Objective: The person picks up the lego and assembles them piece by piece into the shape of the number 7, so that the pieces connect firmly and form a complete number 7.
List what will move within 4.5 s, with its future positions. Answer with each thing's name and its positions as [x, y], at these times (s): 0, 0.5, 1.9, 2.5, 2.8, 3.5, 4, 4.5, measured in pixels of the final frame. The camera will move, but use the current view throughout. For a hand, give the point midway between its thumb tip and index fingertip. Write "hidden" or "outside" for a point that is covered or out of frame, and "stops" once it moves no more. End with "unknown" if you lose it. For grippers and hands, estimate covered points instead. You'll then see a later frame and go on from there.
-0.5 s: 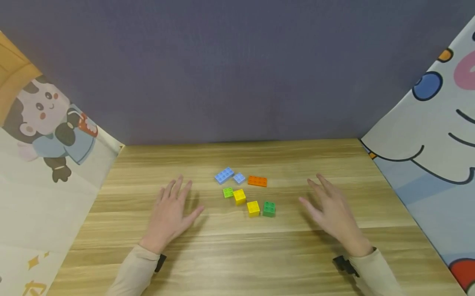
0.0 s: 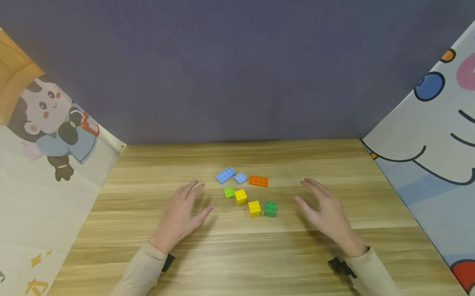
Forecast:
left hand: [209, 197] [220, 199] [248, 209] [253, 209] stops
right hand: [303, 192] [297, 194] [277, 208] [274, 210] [273, 210] [273, 211] [274, 210] [276, 207]

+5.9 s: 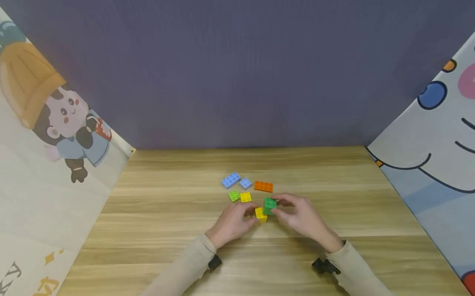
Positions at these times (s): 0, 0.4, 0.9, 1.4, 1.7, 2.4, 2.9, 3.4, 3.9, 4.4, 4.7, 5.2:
left hand: [262, 216] [262, 215] [262, 215] [262, 215] [262, 215] [261, 218] [261, 218] [261, 215] [260, 212] [252, 201] stops
right hand: [274, 206] [271, 207] [267, 209] stops

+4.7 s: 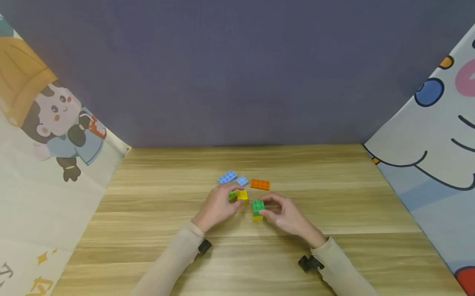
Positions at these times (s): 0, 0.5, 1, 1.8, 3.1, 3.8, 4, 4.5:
yellow square brick: [243, 197] [242, 197] [242, 197] [241, 193] [250, 195] [254, 200] stops
left hand: [246, 197] [245, 198] [245, 196] [244, 193] [252, 195] [258, 201] stops

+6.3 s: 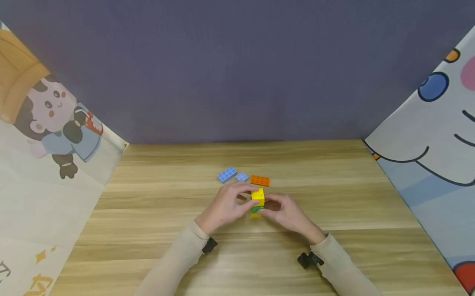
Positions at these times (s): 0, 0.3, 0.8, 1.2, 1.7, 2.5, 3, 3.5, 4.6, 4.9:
left hand: [262, 198] [262, 200] [262, 200] [262, 202] [261, 201] [261, 201] [261, 202] [252, 192] [256, 182] [259, 181]

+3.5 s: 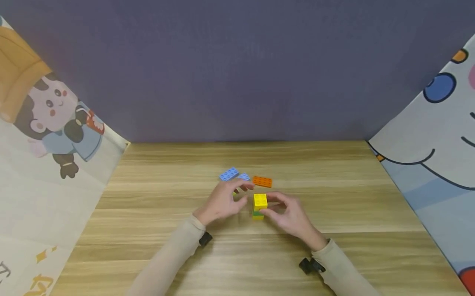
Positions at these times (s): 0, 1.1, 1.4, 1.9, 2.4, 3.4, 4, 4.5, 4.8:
orange rectangular plate: [263, 182] [263, 182] [263, 182] [263, 182] [265, 183] [263, 183] [258, 181] [253, 183] [250, 184]
left hand: [253, 193] [258, 183] [261, 183] [268, 184] [269, 184] [268, 183] [263, 181] [260, 182] [257, 184]

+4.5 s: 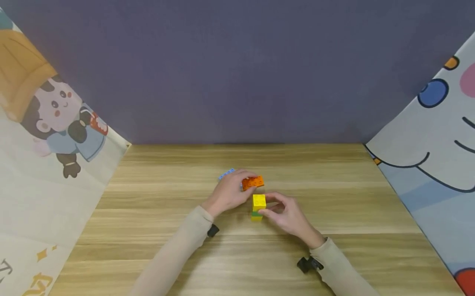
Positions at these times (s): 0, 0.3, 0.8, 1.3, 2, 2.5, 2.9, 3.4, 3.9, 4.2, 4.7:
orange rectangular plate: [253, 183] [250, 184] [253, 190] [253, 197] stops
left hand: [259, 183] [257, 185] [259, 193] [260, 202] [262, 204] [261, 204] [261, 202] [261, 203] [260, 196] [259, 195] [253, 200]

